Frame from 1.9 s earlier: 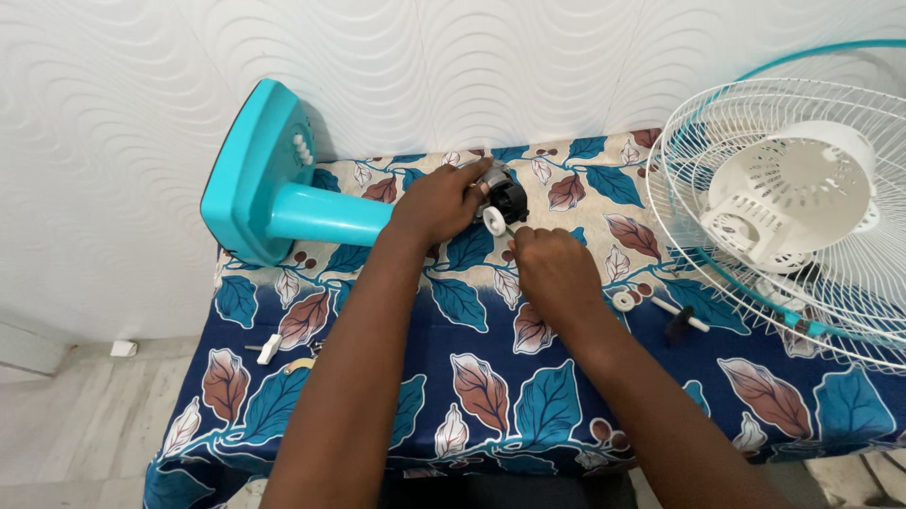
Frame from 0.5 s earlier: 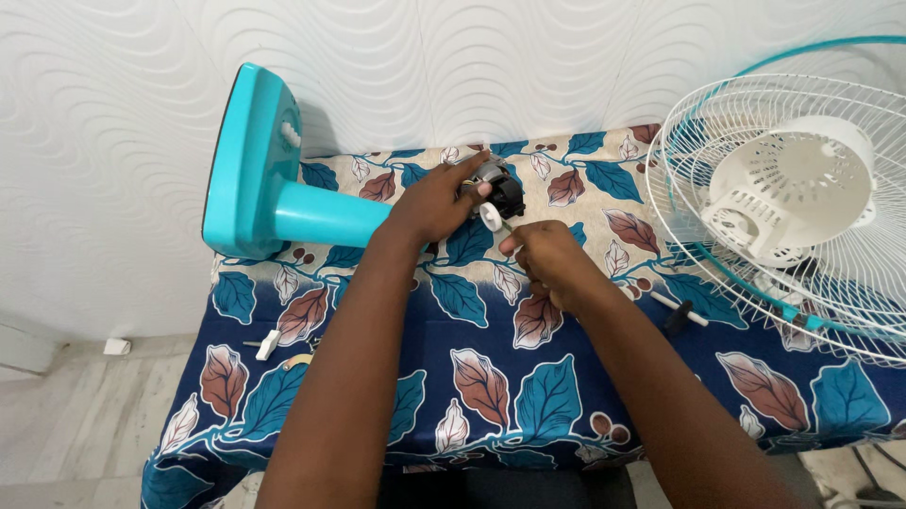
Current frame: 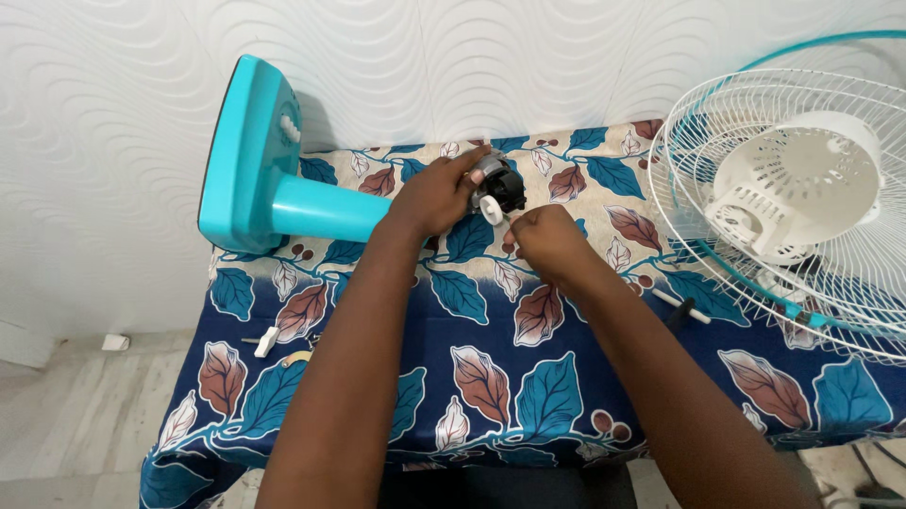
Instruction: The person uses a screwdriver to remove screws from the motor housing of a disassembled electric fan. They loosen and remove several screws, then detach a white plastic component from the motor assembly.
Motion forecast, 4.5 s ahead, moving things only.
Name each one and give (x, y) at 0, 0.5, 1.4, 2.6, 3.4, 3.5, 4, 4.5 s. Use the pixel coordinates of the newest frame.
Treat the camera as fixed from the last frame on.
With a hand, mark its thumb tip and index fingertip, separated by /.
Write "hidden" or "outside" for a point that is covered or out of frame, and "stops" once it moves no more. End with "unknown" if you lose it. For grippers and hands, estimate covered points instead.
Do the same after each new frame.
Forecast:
green screwdriver: (511, 226) (510, 223) (532, 224) (538, 226) (542, 221) (540, 218) (540, 224) (552, 208)
left hand: (480, 170)/(487, 145) (482, 172)/(491, 147) (505, 231)/(482, 138) (503, 192)/(486, 140) (480, 155)/(481, 142) (491, 158)/(480, 141) (500, 178)/(475, 139) (506, 205)/(465, 161)
right hand: (513, 221)/(505, 242) (507, 229)/(520, 242) (525, 228)/(536, 226) (529, 229)/(538, 228) (527, 217)/(537, 211) (526, 215)/(536, 209) (531, 227)/(537, 223) (545, 209)/(547, 206)

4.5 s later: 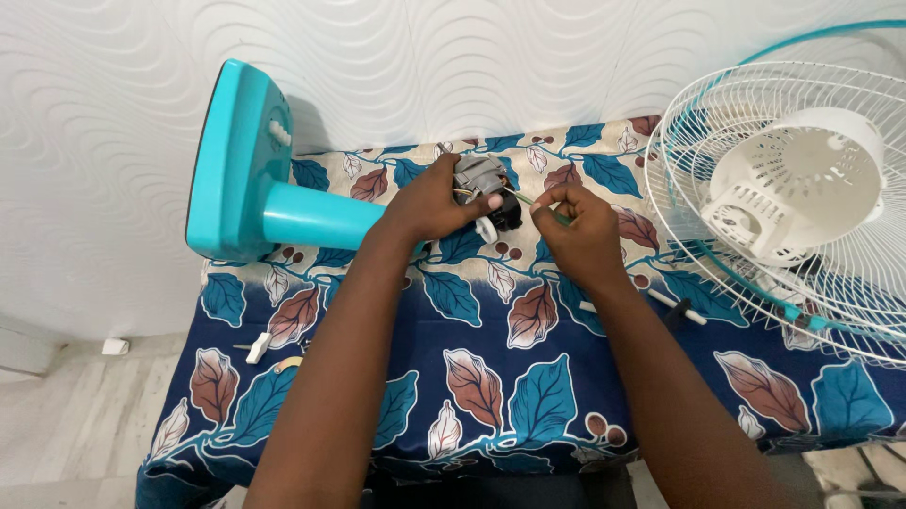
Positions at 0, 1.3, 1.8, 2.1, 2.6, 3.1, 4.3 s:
green screwdriver: (546, 211) (513, 224) (509, 224) (510, 225) (514, 227) (532, 212) (531, 200)
left hand: (500, 209)/(458, 165) (483, 211)/(462, 168) (483, 210)/(462, 169) (484, 209)/(460, 167) (481, 207)/(460, 164) (483, 210)/(454, 164) (476, 203)/(466, 165)
right hand: (539, 212)/(542, 209) (510, 230)/(520, 227) (504, 226)/(514, 226) (503, 222)/(512, 224) (502, 219)/(510, 225) (516, 204)/(536, 210) (504, 219)/(523, 213)

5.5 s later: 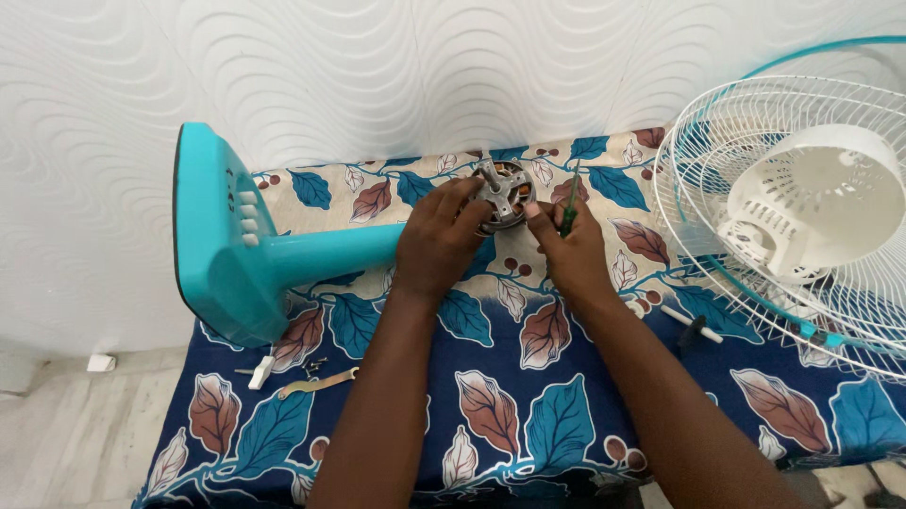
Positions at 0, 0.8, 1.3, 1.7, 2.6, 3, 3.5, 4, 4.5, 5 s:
left hand: (485, 222)/(485, 207) (493, 239)/(480, 186) (483, 241)/(489, 194) (478, 240)/(493, 202) (476, 236)/(495, 201) (477, 240)/(495, 201) (475, 235)/(493, 202) (474, 231)/(494, 202) (475, 229)/(493, 203) (474, 226)/(489, 197)
right hand: (530, 209)/(550, 224) (528, 231)/(546, 219) (548, 222)/(553, 219) (559, 214)/(561, 210) (551, 219)/(553, 205) (552, 221)/(555, 208) (550, 219)/(554, 205) (519, 231)/(543, 216) (522, 230)/(543, 216) (514, 237)/(544, 230)

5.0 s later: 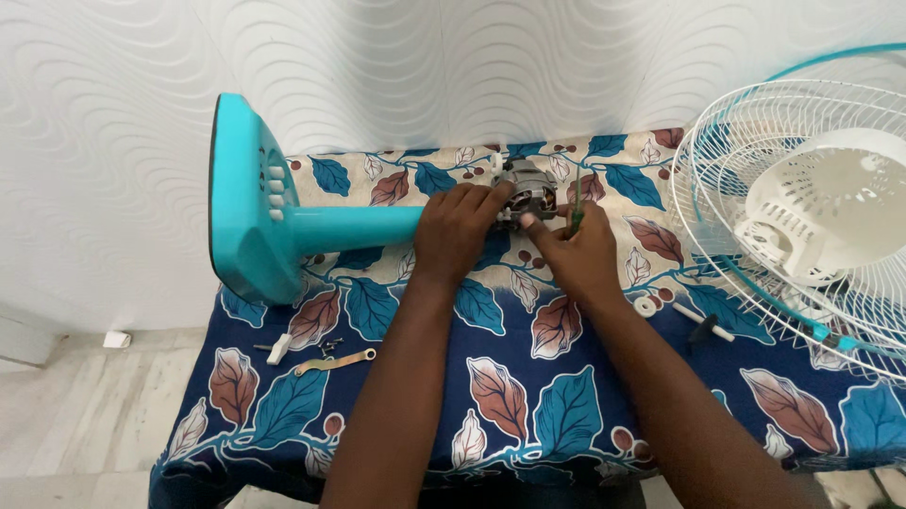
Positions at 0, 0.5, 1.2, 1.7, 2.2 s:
green screwdriver: (578, 209) (561, 211) (559, 211) (559, 214) (569, 209)
left hand: (491, 212)/(507, 182) (491, 225)/(478, 195) (493, 225)/(484, 191) stops
right hand: (529, 224)/(559, 218) (527, 228)/(543, 228) (529, 229)/(541, 232) (527, 229)/(539, 232) (530, 231)/(533, 227)

